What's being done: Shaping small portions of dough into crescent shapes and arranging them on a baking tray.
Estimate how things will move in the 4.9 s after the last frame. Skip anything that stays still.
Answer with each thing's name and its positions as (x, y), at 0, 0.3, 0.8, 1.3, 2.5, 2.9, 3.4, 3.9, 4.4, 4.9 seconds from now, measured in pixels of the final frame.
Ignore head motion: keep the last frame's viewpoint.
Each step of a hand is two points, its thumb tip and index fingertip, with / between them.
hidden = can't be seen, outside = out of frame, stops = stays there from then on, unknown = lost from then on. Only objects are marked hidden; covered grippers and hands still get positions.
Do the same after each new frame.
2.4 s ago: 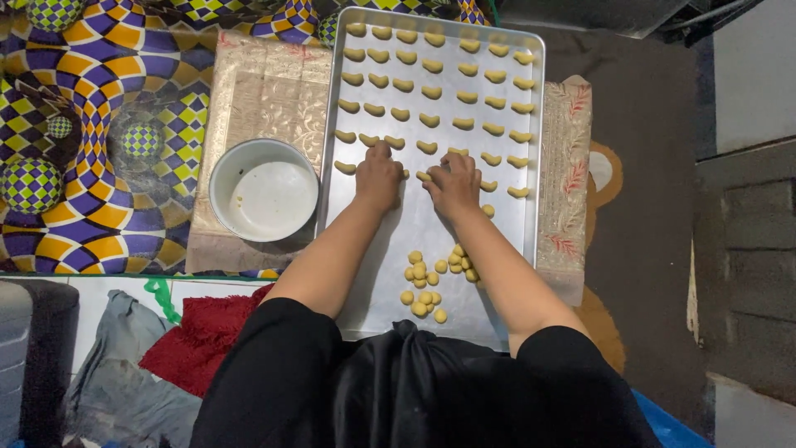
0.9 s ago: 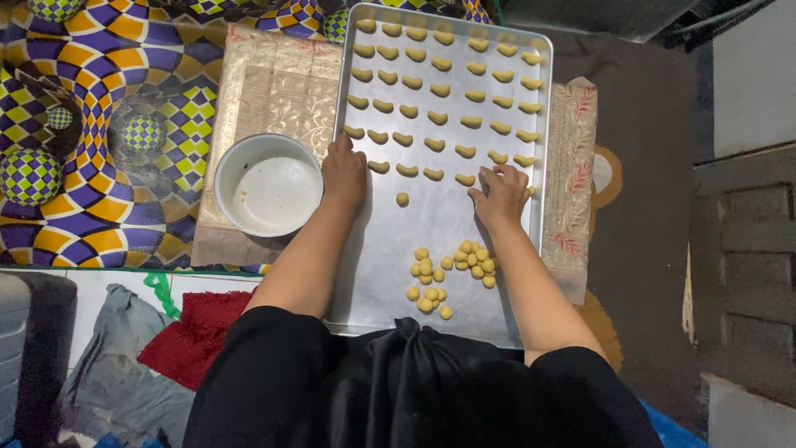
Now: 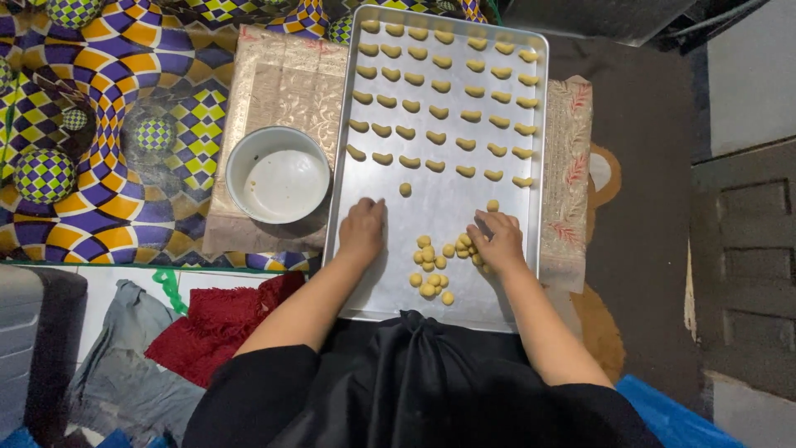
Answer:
yellow dough ball: (405, 189) (405, 189) (405, 189) (405, 189) (405, 189) (405, 189) (402, 190) (399, 190) (504, 212) (512, 207)
left hand: (378, 224)/(381, 203) (359, 157)/(353, 157) (361, 153)/(359, 148) (360, 153)/(364, 144) (362, 160)/(353, 149) (364, 162)/(355, 154) (357, 165)/(356, 157) (361, 214)/(364, 199) (397, 241)/(398, 219) (432, 234)/(440, 223)
right hand: (468, 226)/(475, 214) (463, 236)/(471, 222) (453, 234)/(463, 218) (455, 234)/(465, 219) (456, 234)/(465, 222) (446, 227)/(456, 213) (401, 200)/(397, 189) (397, 197)/(399, 181) (499, 218)/(506, 204) (505, 210)/(515, 194)

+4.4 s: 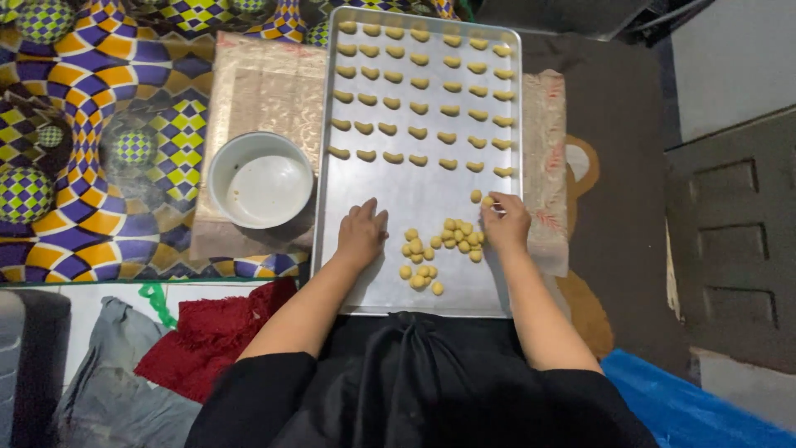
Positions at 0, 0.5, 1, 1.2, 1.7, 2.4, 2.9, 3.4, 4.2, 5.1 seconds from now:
yellow dough ball: (488, 202) (497, 195) (508, 188) stops
yellow dough ball: hidden hidden hidden hidden hidden (444, 237) (430, 190) (416, 189) stops
left hand: (383, 237)/(384, 214) (419, 228)/(426, 216) (429, 228)/(434, 221) (429, 228)/(435, 220) (440, 232)/(444, 224) (445, 244)/(440, 238) (430, 196)/(425, 186) (416, 203)/(407, 179) (408, 263)/(403, 252) (471, 235)/(467, 221)
right hand: (483, 208)/(490, 194) (489, 200)/(499, 184) (505, 178)/(513, 169) (497, 180)/(502, 170) (499, 175)/(505, 161) (461, 252)/(458, 241) (445, 200)/(448, 190) (468, 211)/(478, 189) (437, 263)/(444, 250) (493, 225)/(501, 213)

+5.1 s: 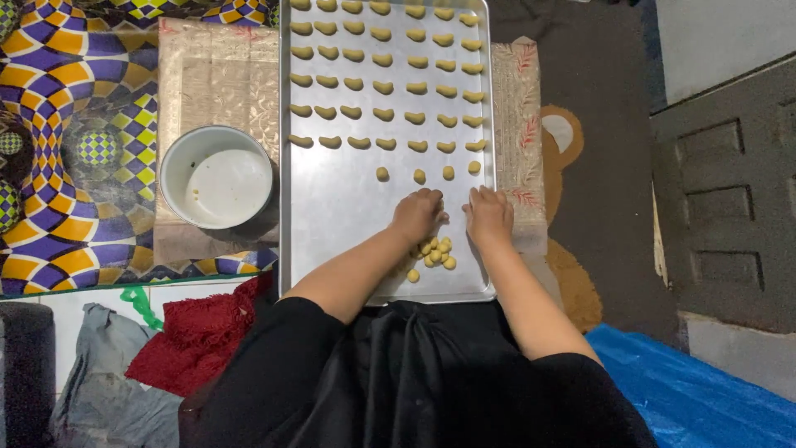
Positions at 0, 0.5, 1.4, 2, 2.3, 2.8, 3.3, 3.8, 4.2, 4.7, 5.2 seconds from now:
yellow dough ball: hidden hidden hidden hidden (402, 233) (385, 198) stops
yellow dough ball: hidden hidden hidden hidden hidden hidden hidden hidden hidden (401, 233) (361, 170)
left hand: (443, 217)/(438, 203) (387, 263)/(391, 240) (403, 255)/(402, 232) (405, 260)/(412, 236) (405, 239)/(405, 231) (387, 203)/(384, 195) (384, 189)/(377, 166) (386, 183)/(385, 164) (385, 246)/(386, 232) (366, 272)/(370, 256) (373, 203)/(362, 197)
right hand: (465, 206)/(472, 193) (433, 253)/(431, 242) (439, 220)/(444, 196) (436, 206)/(441, 188) (413, 205)/(421, 193) (415, 245)/(415, 238) (459, 192)/(460, 181) (447, 186)/(454, 168) (424, 245)/(413, 232) (406, 241)/(403, 229) (371, 177)/(369, 164)

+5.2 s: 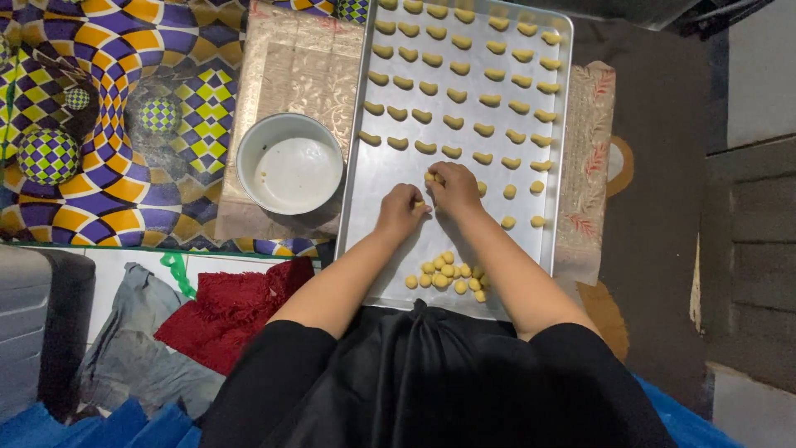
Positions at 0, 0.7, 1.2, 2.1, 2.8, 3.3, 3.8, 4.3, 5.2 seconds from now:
yellow dough ball: hidden hidden hidden (418, 257) (392, 157) stops
yellow dough ball: hidden hidden (400, 213) hidden (383, 194) (388, 185) hidden hidden (387, 189)
yellow dough ball: hidden hidden hidden hidden hidden (416, 161) (365, 151) (356, 152) (356, 152)
left hand: (429, 211)/(419, 203) (427, 212)/(416, 182) (404, 222)/(402, 208) (406, 279)/(404, 267) (386, 200)/(380, 190) (389, 191)/(385, 180) (361, 197)/(356, 195) (355, 197)/(358, 190) (358, 200)/(358, 180)
right hand: (430, 185)/(430, 172) (443, 185)/(454, 170) (436, 238)/(438, 231) (418, 273)/(413, 254) (394, 168)/(392, 158) (418, 156)/(423, 151) (364, 161)/(369, 147) (368, 164)/(370, 149) (420, 229)/(415, 210)

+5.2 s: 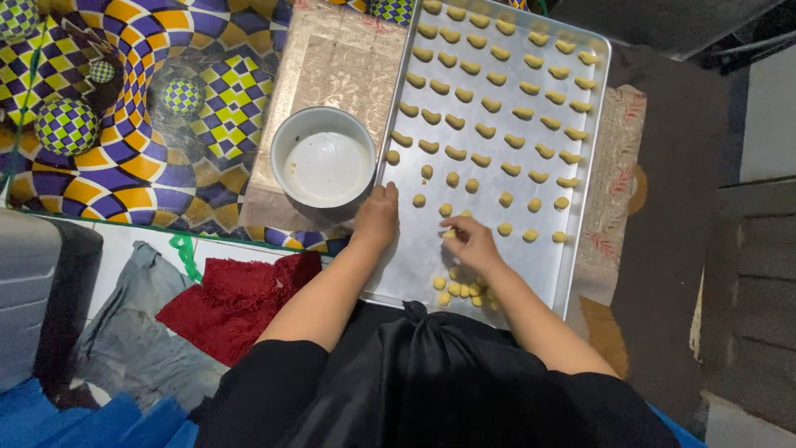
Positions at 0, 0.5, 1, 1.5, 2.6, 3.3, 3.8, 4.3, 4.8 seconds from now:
left hand: (387, 208)/(390, 188) (389, 208)/(390, 197) (398, 179)/(399, 155) (414, 191)/(417, 168) (457, 227)/(457, 219) (471, 231)/(466, 223) (462, 245)/(465, 228) (470, 226)/(468, 223) (468, 226)/(468, 223)
right hand: (447, 243)/(444, 224) (422, 244)/(421, 209) (435, 260)/(429, 230) (498, 270)/(491, 258) (492, 208)/(500, 194) (471, 204)/(476, 182) (500, 238)/(506, 218) (493, 238)/(501, 229) (501, 215)/(512, 204)

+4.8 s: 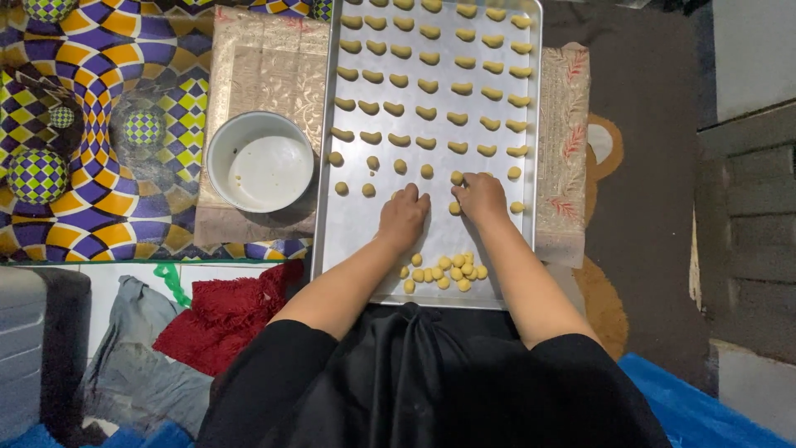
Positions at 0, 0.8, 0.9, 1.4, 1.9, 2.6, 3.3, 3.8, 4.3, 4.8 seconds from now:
yellow dough ball: hidden hidden (461, 271) (475, 246) (455, 236) stops
yellow dough ball: hidden hidden (478, 271) (493, 247) (474, 239) (483, 242) stops
left hand: (422, 208)/(421, 205) (422, 279)/(420, 257) (435, 277)/(438, 246) (441, 276)/(441, 267) (439, 253)/(434, 246) (442, 252)/(437, 246) (437, 250)/(431, 244) (437, 250)/(430, 244) (438, 250)/(430, 244) (435, 242)/(429, 236)
right hand: (454, 191)/(464, 179) (457, 284)/(460, 266) (463, 281)/(465, 268) (472, 246)/(480, 239) (458, 238)/(460, 227) (487, 200)/(495, 186) (462, 182)/(472, 160) (450, 177)/(459, 154) (423, 170)/(423, 157) (512, 186)/(517, 174)

